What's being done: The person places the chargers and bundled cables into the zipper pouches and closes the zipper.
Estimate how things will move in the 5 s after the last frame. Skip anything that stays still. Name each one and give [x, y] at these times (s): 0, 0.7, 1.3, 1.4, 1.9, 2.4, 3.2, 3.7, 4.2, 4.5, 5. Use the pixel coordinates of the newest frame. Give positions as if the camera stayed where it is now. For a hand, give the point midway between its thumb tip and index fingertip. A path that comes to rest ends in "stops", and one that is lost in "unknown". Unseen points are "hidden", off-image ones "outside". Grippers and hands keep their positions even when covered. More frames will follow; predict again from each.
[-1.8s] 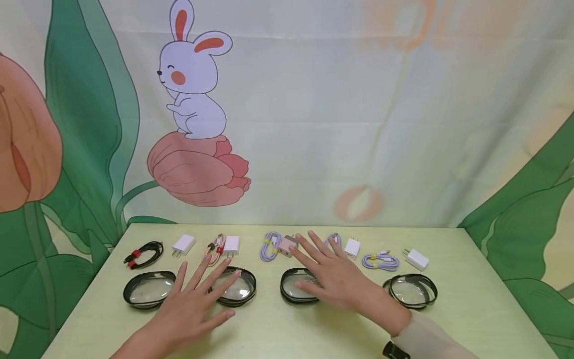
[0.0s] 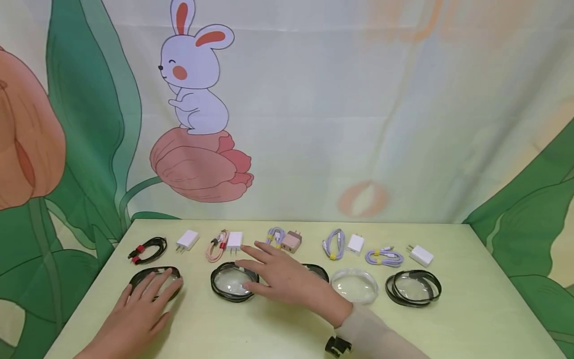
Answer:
clear oval pouch with black zipper: [155, 284] [157, 285] [158, 288] [158, 287] [158, 288] [157, 290] [154, 298] [156, 296] [150, 297] stops
left hand: [185, 285] [168, 285] [165, 284] [168, 284] [169, 280] [165, 283] [174, 279] [180, 280] [172, 280] stops
right hand: [239, 263] [221, 262] [200, 260] [197, 259] [193, 258] [185, 258] [182, 247] [175, 241] [163, 238] [156, 248] [160, 245]

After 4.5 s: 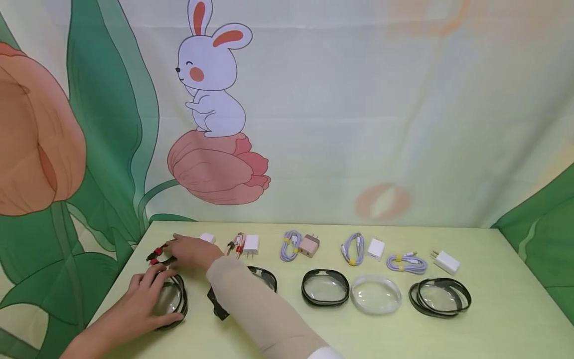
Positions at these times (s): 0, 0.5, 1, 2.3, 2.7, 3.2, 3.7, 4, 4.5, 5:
clear oval pouch with black zipper: [167, 300] [169, 299] [169, 297] [179, 287] [183, 285] [184, 286] [186, 285] stops
black coiled cable with red ties: [163, 255] [168, 259] [170, 261] [208, 259] [202, 274] [198, 277] stops
left hand: [187, 281] [189, 279] [190, 280] [197, 267] stops
right hand: [173, 250] [176, 247] [183, 254] [215, 252] [209, 268] [205, 269] [206, 271] [205, 272] [207, 271] [203, 269]

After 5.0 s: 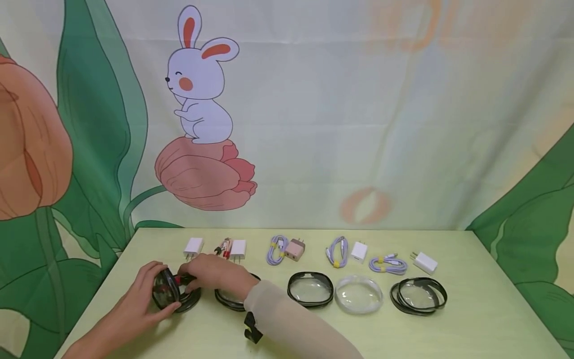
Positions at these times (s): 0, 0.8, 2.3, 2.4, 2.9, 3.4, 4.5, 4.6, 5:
right hand: [189, 274] [193, 276] [200, 245] [200, 243] [200, 244] [195, 244] [197, 237] stops

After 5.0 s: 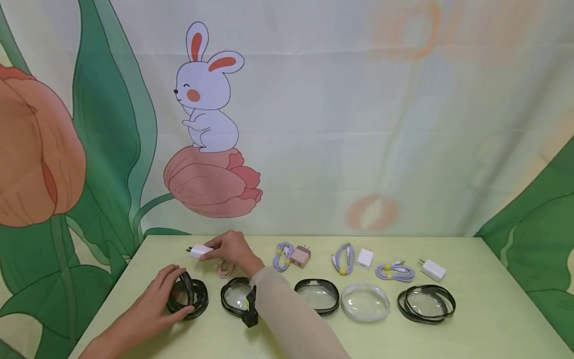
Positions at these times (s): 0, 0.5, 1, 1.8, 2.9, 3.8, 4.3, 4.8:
white wall charger: [201, 251] [202, 264] [200, 279] [191, 287] [186, 295] [186, 295] [193, 294] [191, 287]
right hand: [206, 244] [208, 256] [207, 268] [198, 276] [205, 272] [219, 258] [219, 262] [214, 280]

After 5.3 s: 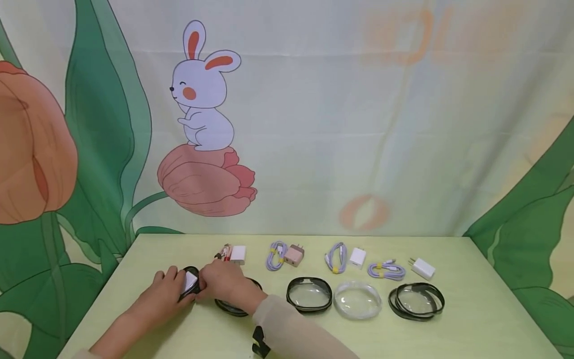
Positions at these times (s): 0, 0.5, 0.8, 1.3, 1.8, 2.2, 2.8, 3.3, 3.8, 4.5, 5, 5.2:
white wall charger: [189, 282] [189, 281] [188, 282] [185, 286] [186, 294] hidden hidden hidden hidden hidden [172, 279] [170, 282]
right hand: [206, 284] [206, 280] [208, 274] [211, 270] [208, 274] [207, 275] [199, 277] [204, 271] [199, 278] [208, 271] stops

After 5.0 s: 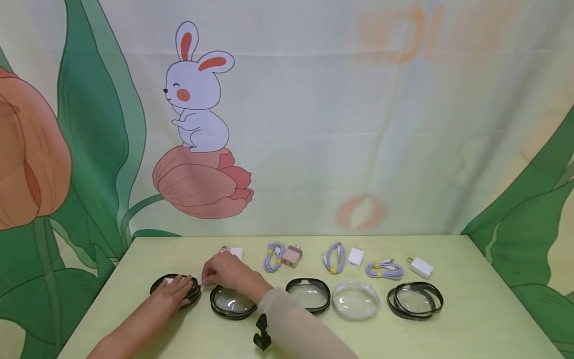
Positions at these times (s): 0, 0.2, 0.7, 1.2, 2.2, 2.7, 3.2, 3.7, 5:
white wall charger: [169, 282] [167, 285] [171, 284] [174, 282] [180, 285] [178, 280] hidden hidden [173, 294]
right hand: [208, 271] [207, 272] [209, 273] [204, 275] [206, 270] [206, 266] [224, 265] [240, 262] unknown

